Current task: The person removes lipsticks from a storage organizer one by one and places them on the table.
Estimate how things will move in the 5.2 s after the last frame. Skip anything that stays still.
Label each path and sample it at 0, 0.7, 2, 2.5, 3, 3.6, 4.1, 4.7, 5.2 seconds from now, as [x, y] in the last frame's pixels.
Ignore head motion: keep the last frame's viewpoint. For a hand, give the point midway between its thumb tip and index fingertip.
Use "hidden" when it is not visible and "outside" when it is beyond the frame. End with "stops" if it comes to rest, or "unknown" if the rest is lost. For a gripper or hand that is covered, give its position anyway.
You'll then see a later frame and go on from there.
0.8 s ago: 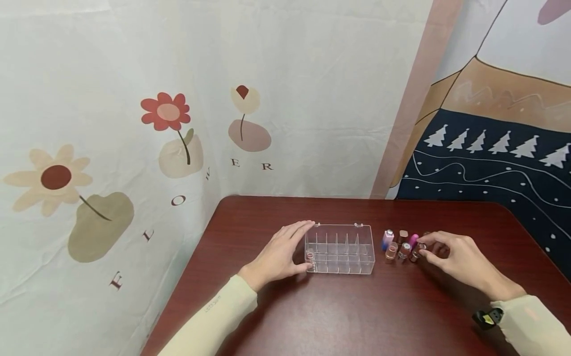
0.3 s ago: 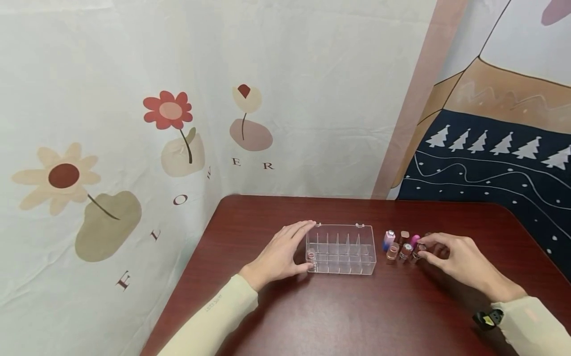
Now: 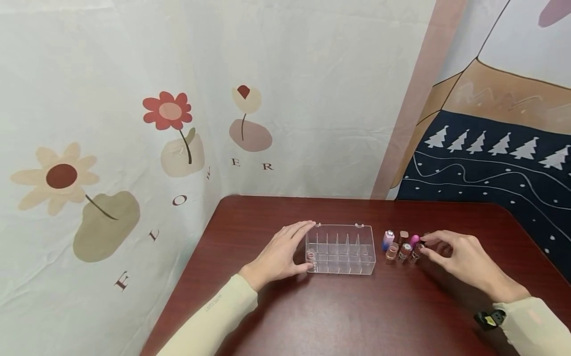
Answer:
pinkish-brown lipstick with clear cap: [311, 261] [311, 261] [311, 261] [311, 261] [312, 259] [313, 259] [313, 257] [317, 254] [328, 250]
right hand: [415, 248] [383, 244] [304, 254] [302, 256] [301, 260] [301, 258] [303, 255] [308, 248] [323, 243]

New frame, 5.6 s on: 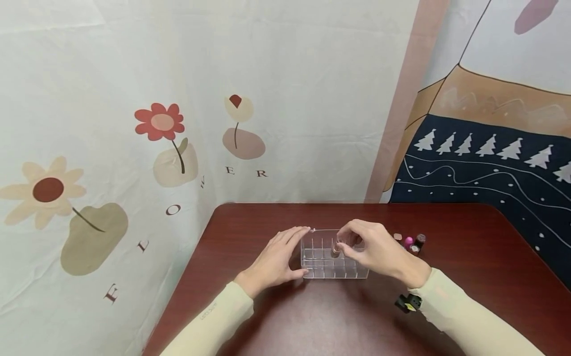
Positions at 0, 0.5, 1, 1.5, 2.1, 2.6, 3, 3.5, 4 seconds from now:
pinkish-brown lipstick with clear cap: [336, 250] [357, 249] [379, 244] [401, 239] [423, 237] [431, 241] [429, 248] [425, 254] [423, 256]
right hand: [333, 244] [354, 242] [375, 238] [399, 230] [423, 228] [430, 232] [426, 240] [420, 248] [418, 249]

